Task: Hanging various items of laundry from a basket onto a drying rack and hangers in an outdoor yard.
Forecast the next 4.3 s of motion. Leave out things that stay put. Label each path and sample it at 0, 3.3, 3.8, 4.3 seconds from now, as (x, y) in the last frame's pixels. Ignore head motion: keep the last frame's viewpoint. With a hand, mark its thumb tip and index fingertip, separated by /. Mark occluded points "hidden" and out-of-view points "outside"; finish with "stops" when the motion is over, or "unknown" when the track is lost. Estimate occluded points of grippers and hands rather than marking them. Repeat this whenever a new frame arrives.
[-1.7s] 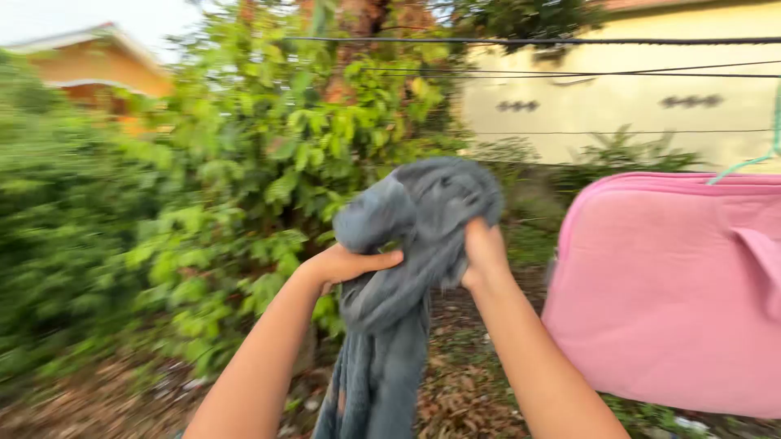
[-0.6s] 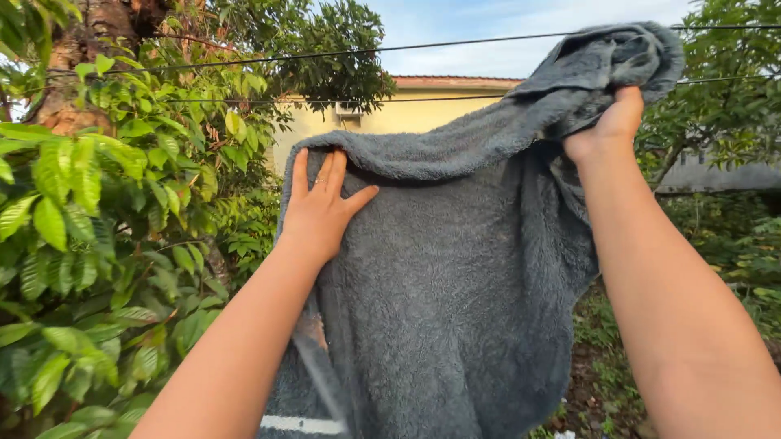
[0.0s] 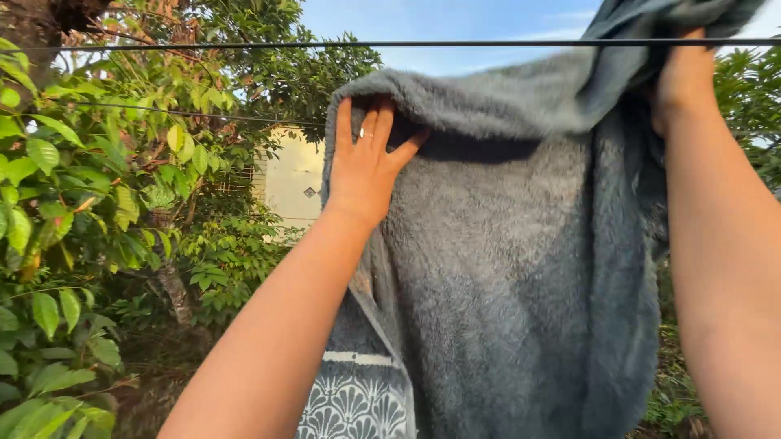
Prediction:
grey towel with patterned border: (500, 244) (398, 295) (384, 291) (374, 308)
left hand: (378, 171)/(420, 126) (160, 160)/(152, 158) (198, 215)/(188, 201) (207, 242)/(199, 234)

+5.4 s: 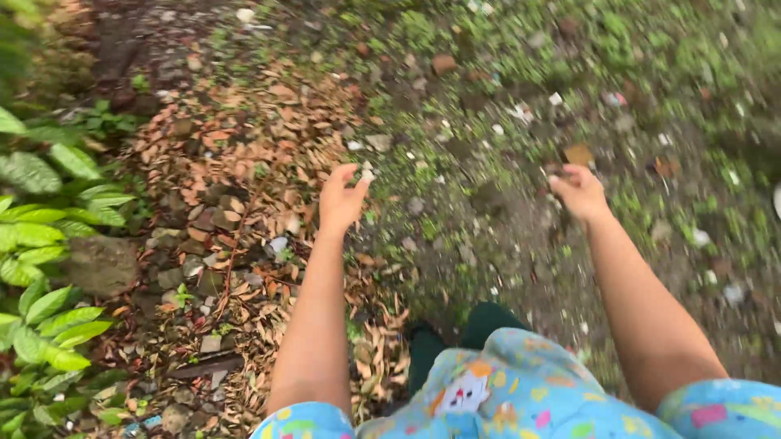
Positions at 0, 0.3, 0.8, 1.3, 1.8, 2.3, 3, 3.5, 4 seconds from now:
left hand: (368, 180)/(354, 167) (474, 231)/(464, 208) outside outside outside outside outside outside outside
right hand: (548, 183)/(561, 172) (591, 273)/(603, 259) outside outside outside outside outside outside outside

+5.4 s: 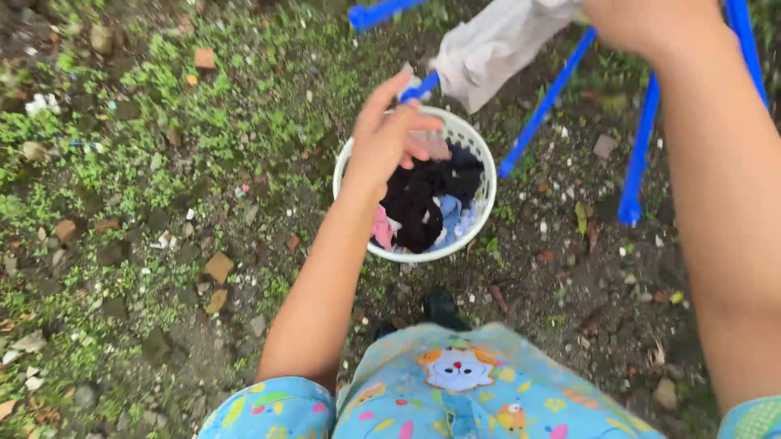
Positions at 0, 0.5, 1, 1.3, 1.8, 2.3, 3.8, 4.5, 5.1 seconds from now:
white laundry basket: (415, 185) (415, 185) (426, 168) (403, 154) (508, 245) (472, 240) (415, 293) stops
black shorts: (379, 150) (379, 150) (379, 150) (379, 150) (379, 150) (379, 150) (416, 294) (419, 186) outside
left hand: (413, 111)/(404, 80) (387, 223)/(391, 226) (400, 275)/(399, 269) (408, 293)/(408, 287) (430, 316)/(428, 313) (440, 305)/(430, 302) (408, 315)/(389, 261) (366, 271)/(350, 247) (393, 172)/(362, 159)

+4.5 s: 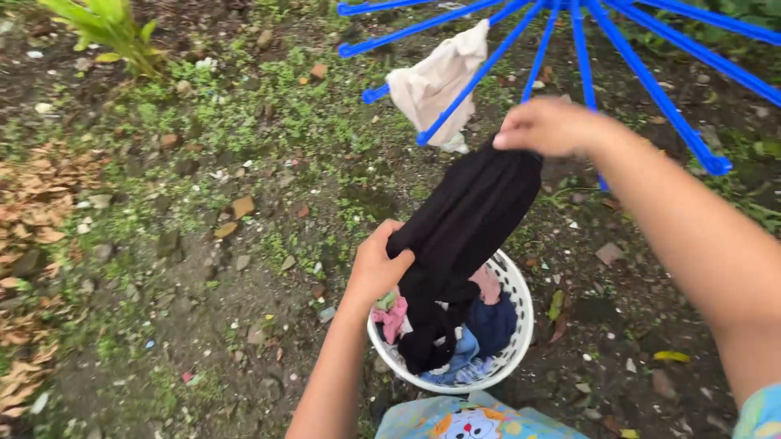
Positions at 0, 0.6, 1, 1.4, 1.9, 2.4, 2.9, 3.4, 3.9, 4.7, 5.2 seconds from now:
black shorts: (470, 213) (531, 67) (494, 77) stops
dusty pink underwear: (487, 284) (487, 284) (487, 284) (487, 284) (487, 284) (474, 249) (522, 252) (581, 242) (750, 171) (618, 177) (575, 208)
blue radial drying rack: (567, 10) (567, 10) (567, 10) (567, 10) (567, 10) (567, 10) (572, 79) (571, 60) (600, 45) (550, 81) (565, 53)
left hand: (408, 253)/(403, 232) (456, 196)/(437, 180) (460, 172)/(444, 145) (426, 235)/(410, 215) (419, 312)/(410, 297) (456, 299)/(451, 286) (554, 221)/(565, 183) (527, 190)/(521, 153) (548, 182)/(564, 126) (475, 173)/(494, 127) (476, 177)/(496, 132)
right hand: (497, 142)/(505, 137) outside (550, 48)/(553, 45) (501, 258)/(500, 251) (497, 328)/(493, 328) (489, 315)/(483, 313) (499, 283)/(501, 262) (570, 259)/(567, 258) (649, 196)/(649, 187) (585, 192)/(611, 182) (585, 190)/(568, 180)

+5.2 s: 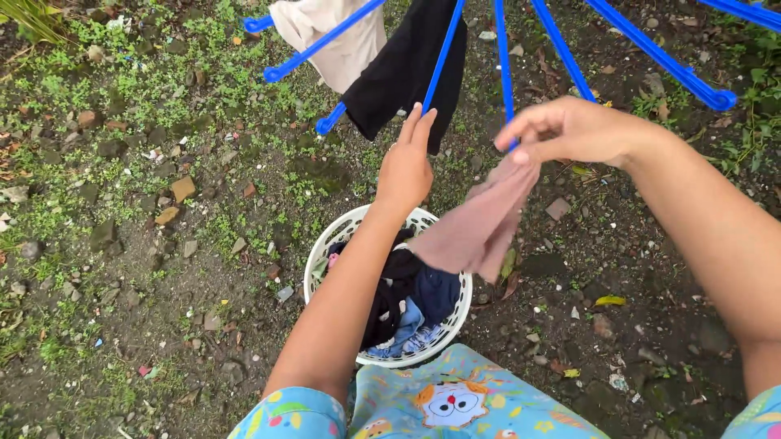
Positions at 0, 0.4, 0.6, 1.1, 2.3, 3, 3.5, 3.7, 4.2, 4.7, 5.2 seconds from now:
dusty pink underwear: (478, 222) (500, 95) (499, 4) (562, 7) stops
bright pink underwear: (333, 260) (333, 260) (333, 260) (333, 260) (380, 255) (445, 239) (526, 244) (539, 228) (580, 240) (598, 170) (574, 89)
small pale green sock: hidden hidden hidden hidden (350, 270) (331, 319) stops
blue radial drying rack: (488, 18) outside outside (493, 107) (493, 107) (493, 107) (493, 107) (493, 107) (493, 107) outside outside
left hand: (416, 158)/(429, 110) (410, 155)/(428, 116) (394, 154)/(415, 114) (369, 125)/(382, 87) (391, 299)/(369, 267) (418, 236)/(431, 231) (478, 214)/(469, 202) (542, 158)/(526, 111) (515, 162)/(487, 121) (532, 159)/(534, 118) (500, 140)/(513, 125)
right hand: (519, 162)/(503, 153) (509, 61)/(495, 49) outside unknown

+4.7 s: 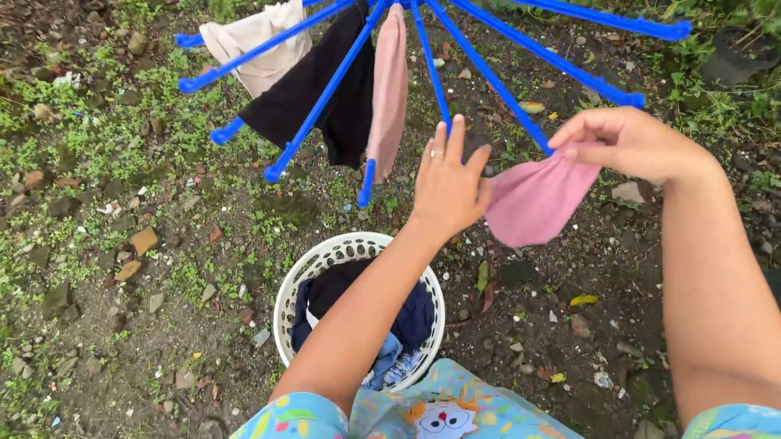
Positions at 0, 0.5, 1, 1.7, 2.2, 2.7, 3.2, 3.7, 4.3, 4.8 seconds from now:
bright pink underwear: (539, 199) (515, 128) (468, 39) hidden hidden hidden hidden hidden hidden hidden
small pale green sock: (319, 346) (319, 346) (319, 346) (319, 346) (319, 346) (308, 352) (287, 339) (418, 282) hidden hidden
long black garment: (336, 290) (336, 290) (336, 290) (336, 290) (336, 290) (336, 290) (336, 290) (336, 290) (347, 215) (325, 183)
blue radial drying rack: (415, 12) outside outside hidden hidden hidden hidden (410, 81) stops
left hand: (489, 186)/(486, 149) (459, 169)/(470, 155) (447, 162)/(453, 139) (311, 300)/(292, 275) (295, 386)/(287, 367) (294, 384)/(287, 368) (320, 359)/(310, 344) (362, 322)/(354, 310) (395, 296)/(368, 269) (375, 257)/(353, 238)
right hand: (568, 158)/(552, 150) (515, 43)/(506, 40) outside (379, 289)/(371, 289) (349, 381)/(347, 377) (345, 367)/(346, 360) (332, 353)/(328, 347) (398, 293)/(392, 285) (437, 226)/(453, 236) (462, 160)/(473, 183)

